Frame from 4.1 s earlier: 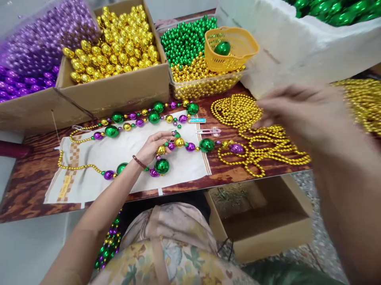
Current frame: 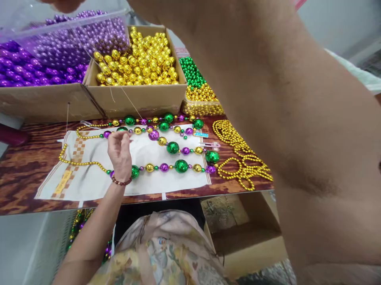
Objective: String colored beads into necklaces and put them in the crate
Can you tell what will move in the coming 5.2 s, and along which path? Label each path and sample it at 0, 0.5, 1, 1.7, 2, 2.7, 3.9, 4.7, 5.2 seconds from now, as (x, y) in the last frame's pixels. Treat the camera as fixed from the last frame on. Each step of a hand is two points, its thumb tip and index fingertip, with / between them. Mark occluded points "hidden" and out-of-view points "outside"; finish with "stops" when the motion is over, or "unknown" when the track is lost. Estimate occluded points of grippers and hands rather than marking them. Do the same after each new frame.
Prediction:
multicolored bead necklace strand: (180, 162) (174, 161) (175, 162) (179, 161) (179, 161) (168, 157) (163, 162) (167, 160) (172, 157)
long beading needle: hidden hidden hidden hidden (209, 62) (166, 73) (151, 133) (170, 111) (167, 104)
left hand: (126, 135)/(126, 133) (125, 115)/(128, 115) (126, 124)/(126, 125) (153, 141)/(156, 143) (151, 140)/(154, 141) (126, 141)/(128, 143) (107, 144)/(108, 146) (124, 142)/(128, 143) (114, 136)/(115, 137)

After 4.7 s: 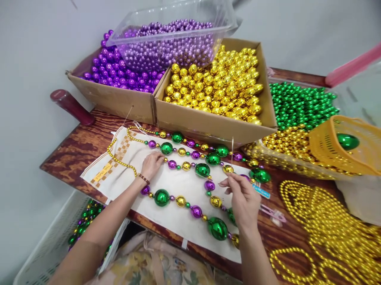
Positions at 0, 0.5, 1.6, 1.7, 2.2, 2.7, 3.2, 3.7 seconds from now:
multicolored bead necklace strand: (199, 198) (209, 198) stops
long beading needle: (232, 153) (238, 148) hidden hidden (204, 172) (174, 177) (173, 176) (177, 172)
large green bead: (346, 142) (346, 142) outside outside (179, 145) (154, 143) (155, 143) (167, 152)
left hand: (162, 158)/(165, 159) (157, 153)/(158, 152) outside outside (183, 141)/(185, 137) (147, 137)/(155, 138) (149, 137)/(156, 136) (163, 153)/(166, 139)
right hand: (230, 177)/(226, 175) (225, 178)/(220, 176) (192, 191)/(183, 185) (194, 191)/(185, 183) (209, 186)/(202, 184) (180, 189)/(175, 188) (180, 189)/(175, 188) (181, 181)/(176, 181)

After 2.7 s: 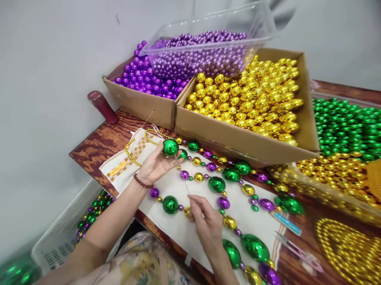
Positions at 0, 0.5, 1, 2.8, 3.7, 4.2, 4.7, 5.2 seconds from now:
multicolored bead necklace strand: (223, 212) (223, 212) (223, 212) (223, 212) (223, 212) (223, 212) (223, 212) (208, 225)
long beading needle: (186, 186) (186, 186) (190, 182) hidden (184, 177) (184, 175) (196, 164) (230, 148)
large green bead: (170, 148) (171, 148) (183, 159) hidden (190, 187) (186, 182) (177, 178) (177, 174)
small light purple bead: (252, 202) (252, 202) (252, 202) (265, 205) (179, 168) (180, 166) hidden hidden
left hand: (165, 141)/(172, 144) (166, 142)/(173, 142) (179, 160)/(184, 147) (267, 210)/(273, 208) (171, 154)/(172, 154) (181, 162)/(182, 160) (189, 165)/(190, 171) (192, 165)/(189, 172)
right hand: (191, 200)/(186, 198) (191, 200)/(186, 198) (193, 192)/(188, 191) (209, 189)/(204, 186) (196, 197)/(193, 202) (191, 194)/(188, 196) (193, 170)/(189, 165) (201, 156)/(199, 158)

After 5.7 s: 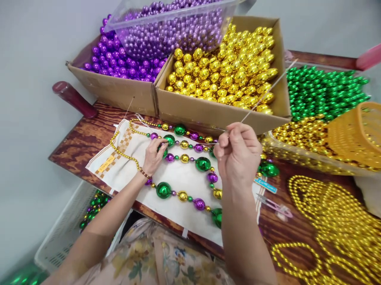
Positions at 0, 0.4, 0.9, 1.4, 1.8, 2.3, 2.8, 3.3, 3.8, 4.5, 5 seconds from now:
multicolored bead necklace strand: (202, 196) (218, 185) stops
long beading needle: (270, 89) (204, 127) (183, 153) (184, 152) (166, 149) (161, 152) (163, 152) (160, 153) (171, 156) (165, 153) (172, 154)
medium gold bead: hidden hidden hidden (182, 84) (147, 124) (144, 127) (149, 132) (151, 133) (163, 136) (161, 138) (171, 151)
left hand: (167, 144)/(168, 143) (157, 149)/(160, 143) (194, 88)/(197, 87) (182, 75)/(188, 73) (144, 119)/(149, 118) (140, 121)/(143, 124) (145, 127)/(146, 126) (151, 133)/(152, 132) (160, 135)/(160, 130) (159, 136)/(162, 127) (234, 177)/(243, 178)
right hand: (233, 125)/(229, 130) (193, 153)/(188, 156) (182, 164)/(176, 165) (183, 164)/(178, 163) (172, 164)/(166, 160) (167, 165)/(162, 163) (166, 162)/(161, 162) (169, 164)/(162, 164) (176, 165)/(168, 164) (172, 161)/(166, 160) (174, 156)/(169, 160)

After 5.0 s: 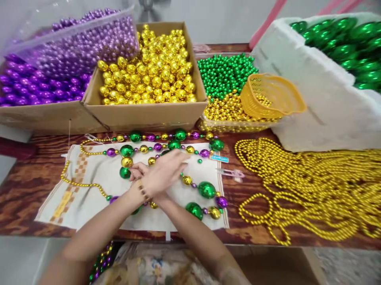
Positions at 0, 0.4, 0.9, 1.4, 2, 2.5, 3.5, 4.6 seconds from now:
multicolored bead necklace strand: (187, 182) (187, 182) (187, 182) (187, 182) (187, 182) (167, 198) (178, 181) (144, 194)
long beading needle: (129, 165) (139, 156) (131, 154) (115, 163) (112, 167) (128, 131) (83, 150) hidden
medium gold bead: (127, 162) (137, 154) (136, 158) (124, 167) (116, 169) (112, 170) (102, 172) (102, 172)
small green bead: (199, 162) (167, 155) (98, 141) (87, 150) (102, 164) (112, 153) (85, 178) (85, 178)
left hand: (183, 166)/(189, 164) (207, 164)/(205, 168) (96, 139)/(100, 138) (85, 145)/(86, 146) (99, 158)/(108, 157) (114, 156)/(117, 159) (88, 153)/(95, 154) (23, 180)/(26, 186)
right hand: (131, 166)/(128, 172) (142, 161)/(139, 164) (138, 165)/(137, 168) (128, 173)/(126, 176) (118, 175)/(122, 157) (114, 131)/(121, 140) (179, 159)/(180, 160) (89, 150)/(95, 153)

